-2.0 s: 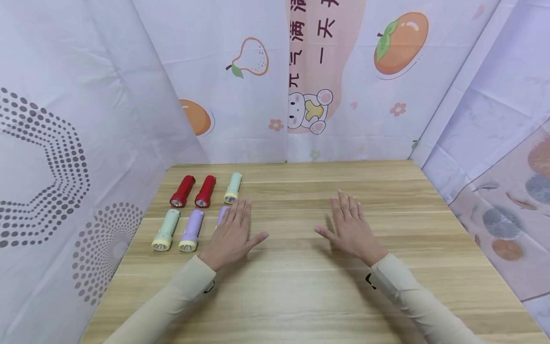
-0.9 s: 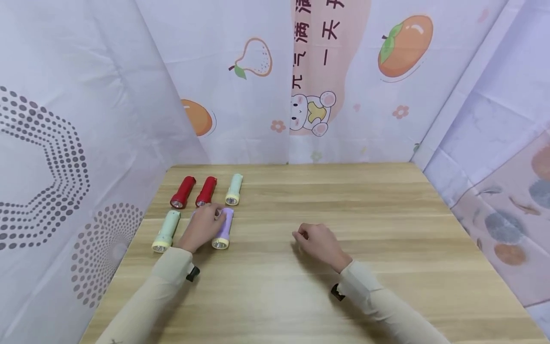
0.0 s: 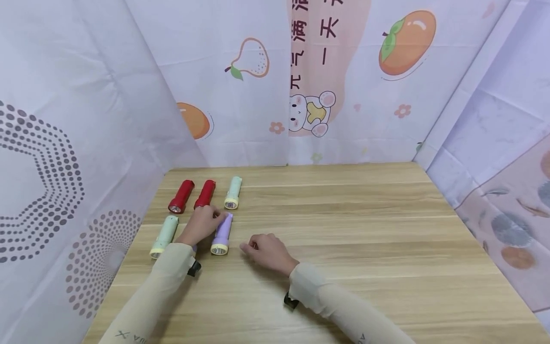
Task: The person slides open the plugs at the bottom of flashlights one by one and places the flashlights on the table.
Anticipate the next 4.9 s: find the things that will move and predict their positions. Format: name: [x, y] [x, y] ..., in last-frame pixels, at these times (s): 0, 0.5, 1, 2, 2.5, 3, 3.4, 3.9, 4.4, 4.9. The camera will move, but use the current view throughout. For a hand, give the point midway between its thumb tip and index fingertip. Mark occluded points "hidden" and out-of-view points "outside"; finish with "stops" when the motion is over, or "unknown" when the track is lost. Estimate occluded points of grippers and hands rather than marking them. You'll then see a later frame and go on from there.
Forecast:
purple flashlight: [223, 234] [223, 234] [222, 235] [225, 235] [228, 234] [235, 236] [245, 236] [255, 238] [264, 240] [275, 243]
left hand: [221, 219] [222, 220] [222, 220] [222, 219] [226, 216] [232, 217] [239, 218] [249, 222] [258, 224] [267, 225]
right hand: [242, 253] [227, 253] [219, 254] [220, 251] [224, 249] [231, 250] [240, 250] [251, 255] [261, 256] [272, 258]

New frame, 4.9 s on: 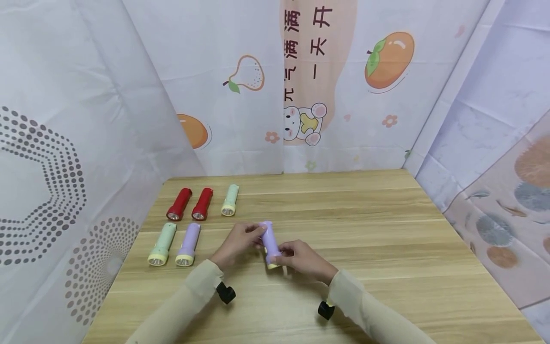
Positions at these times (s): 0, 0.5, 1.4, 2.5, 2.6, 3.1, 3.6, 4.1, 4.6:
purple flashlight: [271, 244] [280, 244] [294, 246] [298, 248] [299, 248] [300, 250] [303, 253] stops
left hand: [263, 230] [273, 230] [287, 232] [294, 234] [295, 234] [297, 237] [303, 248] [305, 248] [304, 243]
right hand: [268, 262] [279, 261] [293, 261] [298, 263] stops

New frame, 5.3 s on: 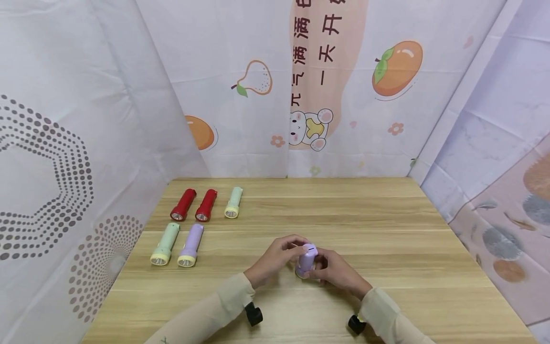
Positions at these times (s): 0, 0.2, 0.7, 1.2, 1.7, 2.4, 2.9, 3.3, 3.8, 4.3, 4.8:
purple flashlight: [306, 261] [306, 261] [307, 260] [307, 261] [306, 261] [307, 260] [306, 258] [304, 253] [307, 249] [313, 247] [321, 243]
left hand: [308, 249] [309, 249] [310, 249] [311, 249] [312, 249] [308, 257] [308, 252] [302, 240] [305, 232] [310, 228] [318, 226]
right hand: [304, 271] [304, 272] [305, 273] [305, 273] [305, 273] [304, 275] [305, 274] [305, 272] [308, 271] [314, 269] [322, 265]

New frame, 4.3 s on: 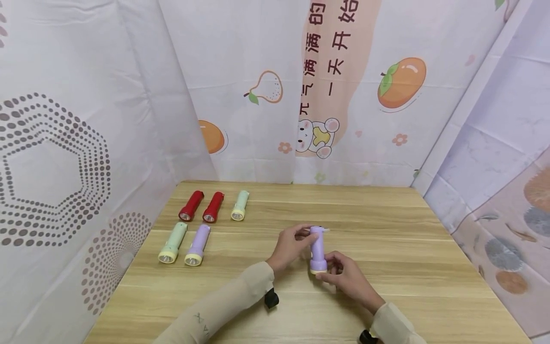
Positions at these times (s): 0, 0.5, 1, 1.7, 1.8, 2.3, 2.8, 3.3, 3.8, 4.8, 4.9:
purple flashlight: [318, 250] [325, 247] [334, 246] [344, 242] [345, 242] [352, 240] [356, 240] [359, 240] stops
left hand: [315, 232] [323, 231] [332, 229] [342, 226] [343, 226] [350, 225] [355, 227] [357, 227] [357, 229] [362, 238] [361, 239]
right hand: [318, 272] [326, 269] [335, 266] [345, 259] [347, 259] [354, 256] [357, 255] [361, 254] [362, 251] [368, 250] [368, 249]

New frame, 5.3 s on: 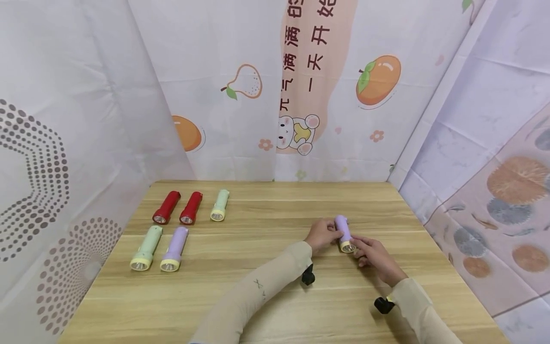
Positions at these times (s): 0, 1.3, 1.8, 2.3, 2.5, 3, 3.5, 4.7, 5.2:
left hand: [341, 235] [297, 253] [289, 263] [282, 259] [274, 254] [256, 238] [243, 222] [217, 196] [212, 193]
right hand: [352, 241] [335, 256] [316, 273] [306, 268] [302, 264] [279, 246] [260, 244] [237, 236] [230, 230]

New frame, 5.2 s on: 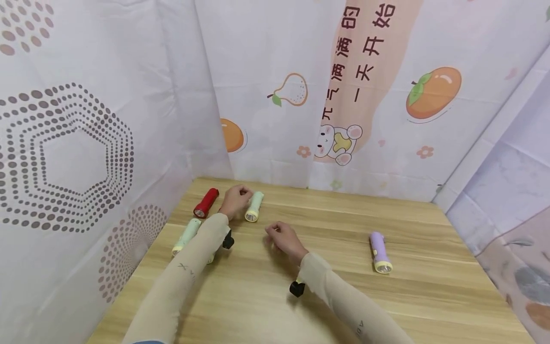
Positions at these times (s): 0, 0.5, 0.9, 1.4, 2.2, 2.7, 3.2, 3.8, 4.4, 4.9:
mint green flashlight: [255, 205] [255, 205] [255, 205] [256, 205] [256, 206] [252, 208] [251, 208] [256, 211] [269, 219] [279, 229]
left hand: [249, 194] [251, 193] [249, 194] [251, 197] [252, 199] [249, 194] [249, 195] [255, 197] [265, 204] [275, 215]
right hand: [263, 232] [256, 223] [252, 220] [250, 218] [250, 218] [249, 217] [247, 219] [253, 226] [266, 233] [277, 245]

